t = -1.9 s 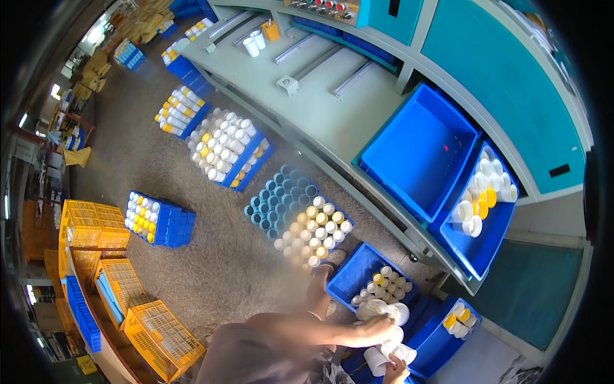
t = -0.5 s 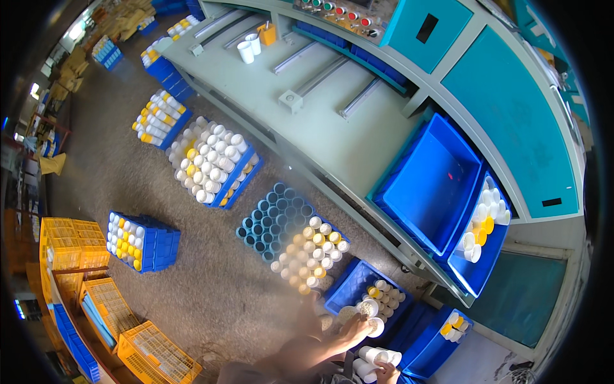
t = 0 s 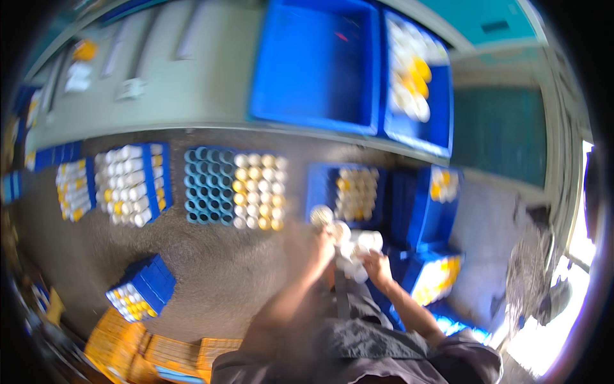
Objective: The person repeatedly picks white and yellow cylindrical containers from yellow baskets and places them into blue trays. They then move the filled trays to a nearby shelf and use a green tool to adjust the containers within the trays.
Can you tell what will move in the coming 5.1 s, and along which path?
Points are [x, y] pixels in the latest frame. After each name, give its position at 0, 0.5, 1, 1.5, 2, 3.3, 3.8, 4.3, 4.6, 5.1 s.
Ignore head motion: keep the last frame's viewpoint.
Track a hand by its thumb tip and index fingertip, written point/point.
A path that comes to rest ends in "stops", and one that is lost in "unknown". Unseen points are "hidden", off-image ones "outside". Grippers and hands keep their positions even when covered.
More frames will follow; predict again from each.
bunch of white cups: [328, 227] [322, 191] [323, 185] [323, 190] [323, 190] [323, 190] hidden hidden hidden hidden
bunch of white cups: [361, 252] [343, 226] [320, 209] [327, 209] [327, 209] [327, 209] hidden hidden hidden hidden
pair of white cups: hidden hidden hidden [445, 70] [427, 51] [333, 171] hidden hidden hidden [341, 173]
bunch of white cups: [402, 99] [402, 99] [402, 99] [402, 99] [402, 99] [402, 99] [402, 99] [408, 89] [404, 160] [316, 256]
bunch of white cups: [407, 53] [407, 53] [407, 53] [407, 53] [407, 53] [407, 53] [407, 53] [407, 53] [398, 51] [451, 129]
left hand: [329, 235]/[324, 234] [325, 197]/[323, 189] [321, 191]/[322, 189] [377, 145]/[377, 126] [383, 129]/[392, 102] [310, 276]/[295, 267] [376, 174]/[381, 165] [413, 94]/[410, 94] [399, 185]/[396, 184] [321, 265]/[320, 261]
right hand: [363, 262]/[359, 257] [339, 233]/[338, 225] [318, 217]/[316, 209] [432, 164]/[437, 156] [427, 50]/[423, 50] [326, 179]/[329, 174] [377, 208]/[376, 205] [430, 78]/[435, 69] [395, 52]/[390, 42] [471, 141]/[467, 130]

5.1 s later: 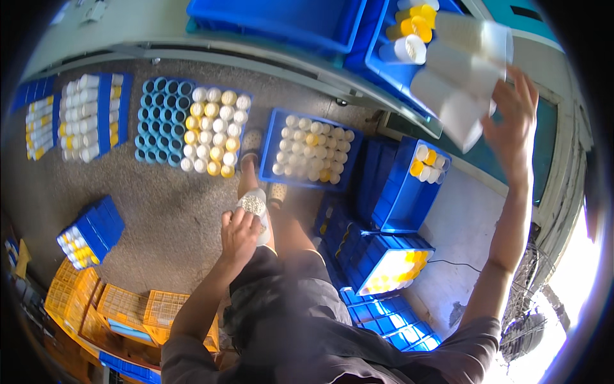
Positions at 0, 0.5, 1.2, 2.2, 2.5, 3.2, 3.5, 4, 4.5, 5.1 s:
bunch of white cups: [252, 213] [275, 203] [270, 168] [282, 163] [282, 163] [282, 163] [282, 163] hidden hidden hidden
bunch of white cups: [460, 77] [290, 159] [287, 163] [287, 141] [287, 141] [287, 141] [287, 141] hidden hidden hidden
yellow and white cup pair: [408, 40] [408, 40] [408, 40] [408, 40] [420, 47] [282, 199] [277, 187] [271, 169] stops
bunch of one yellow and two white cups: outside outside outside outside outside [449, 49] [357, 189] [281, 133] stops
empty blue tray: [278, 19] [278, 19] [278, 19] [278, 19] [278, 19] [278, 19] hidden hidden hidden outside
blue plastic tray: [408, 53] [408, 53] [408, 53] [408, 53] [408, 53] [408, 53] [408, 53] [408, 53] [408, 53] [416, 36]
left hand: [257, 225]/[257, 220] [275, 213]/[277, 208] [268, 174]/[269, 172] [424, 63]/[438, 50] [420, 43]/[418, 42] [276, 208]/[276, 206] [275, 191]/[276, 189] [267, 175]/[268, 174] [263, 178]/[265, 175] outside/[259, 14]
right hand: [485, 101]/[482, 84] [294, 166]/[294, 161] [285, 162]/[284, 160] [380, 177]/[385, 170] [447, 49]/[453, 40] [460, 64]/[460, 47] [382, 206]/[373, 193] [282, 140]/[281, 137] [281, 137]/[279, 131] [413, 100]/[406, 97]

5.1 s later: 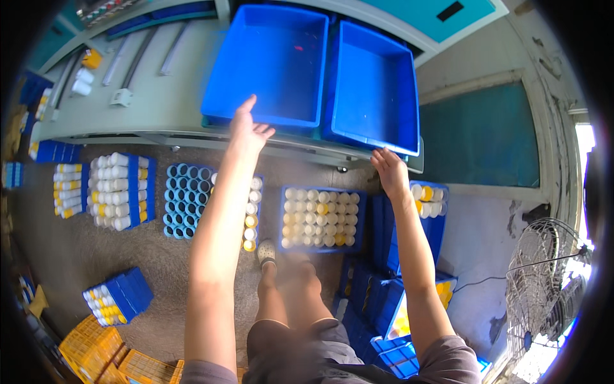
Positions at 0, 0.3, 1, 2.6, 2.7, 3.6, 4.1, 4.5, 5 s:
empty blue tray: [269, 67] [253, 123] outside outside stops
blue plastic tray: [374, 91] [381, 101] [170, 248] outside stops
blue tray of white and yellow cups: [106, 304] [106, 304] [106, 304] [106, 304] [106, 304] [108, 309] outside outside outside
left hand: [253, 94]/[252, 108] [244, 149]/[241, 150] outside/[224, 381] outside outside outside outside outside outside
right hand: [387, 147]/[383, 147] [405, 134]/[398, 138] [245, 248]/[254, 255] [141, 372]/[144, 371] [139, 341]/[142, 339] [107, 295]/[110, 295] outside outside unknown

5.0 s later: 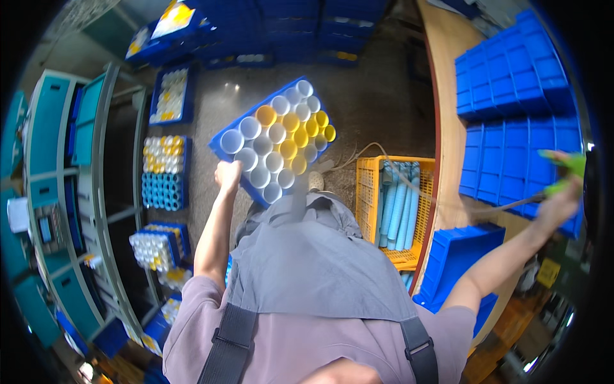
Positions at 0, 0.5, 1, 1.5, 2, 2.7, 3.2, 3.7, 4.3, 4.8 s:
blue tray of white and yellow cups: [276, 140] [272, 150] [259, 142] [224, 122] [225, 131] [226, 139] [223, 131] [226, 126] [222, 128] [217, 135]
green air blow gun: [566, 171] [310, 170] [340, 98] [263, 76] [238, 106] [238, 150] [258, 103] [289, 74] [269, 111] [239, 140]
left hand: [238, 164]/[231, 167] [238, 178]/[226, 172] [225, 184]/[219, 182] [201, 163]/[198, 162] [206, 168]/[201, 167] [211, 170]/[212, 176] [207, 174]/[209, 181] [206, 176]/[208, 179] [207, 175]/[210, 181] [207, 176]/[209, 185]
right hand: [541, 167]/[536, 153] [315, 179]/[323, 165] [338, 104]/[348, 100] [268, 83]/[283, 76] [245, 114]/[256, 103] [253, 155]/[259, 142] [265, 110]/[277, 100] [291, 82]/[306, 76] [276, 119]/[287, 111] [252, 147]/[258, 136]

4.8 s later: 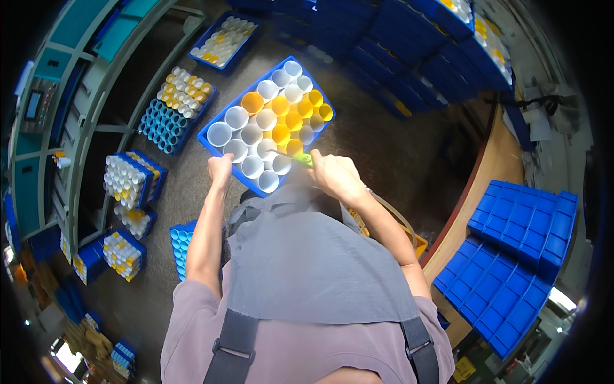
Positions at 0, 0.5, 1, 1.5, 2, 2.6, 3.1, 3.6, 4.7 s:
blue tray of white and yellow cups: [268, 125] [251, 130] [249, 125] [255, 120] [262, 118] [235, 126] [209, 105] [194, 78] [113, 31]
green air blow gun: [303, 159] [297, 181] [320, 160] [339, 138] [363, 124] [297, 161] [234, 109] [258, 18] [260, 25]
left hand: [230, 154]/[227, 163] [224, 159]/[223, 164] [218, 166]/[219, 171] [214, 168]/[216, 169] [215, 168]/[214, 164] [209, 162]/[211, 169] [196, 141]/[198, 154] [180, 126]/[184, 135] [165, 65]/[168, 68]
right hand: [308, 170]/[319, 164] [303, 192]/[316, 184] [322, 169]/[334, 165] [339, 145]/[351, 143] [359, 131]/[372, 131] [300, 173]/[314, 163] [237, 112]/[248, 99] [254, 24]/[265, 13] [254, 27]/[267, 29]

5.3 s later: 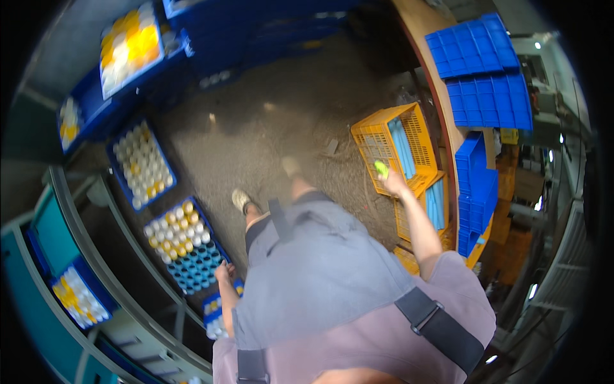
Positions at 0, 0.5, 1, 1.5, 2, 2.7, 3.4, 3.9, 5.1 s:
green air blow gun: [382, 170] [356, 200] [365, 188] [344, 173] [374, 114] [360, 83] [357, 62] [354, 61] [360, 52]
translucent white cup: [332, 147] [332, 147] [327, 148] [326, 107] [240, 0] outside outside outside outside
blue tray of white and yellow cups: outside outside outside outside outside outside outside outside [206, 18]
left hand: [223, 260]/[227, 263] [281, 161]/[277, 161] [329, 156]/[318, 145] [330, 110]/[317, 99] outside outside outside outside [216, 126]/[202, 124]
right hand: [378, 176]/[384, 173] [357, 205]/[361, 201] [358, 184]/[366, 188] [344, 177]/[347, 174] [374, 120]/[378, 118] [356, 85]/[364, 87] [356, 64]/[358, 63] [353, 64]/[355, 64] [360, 56]/[359, 57]

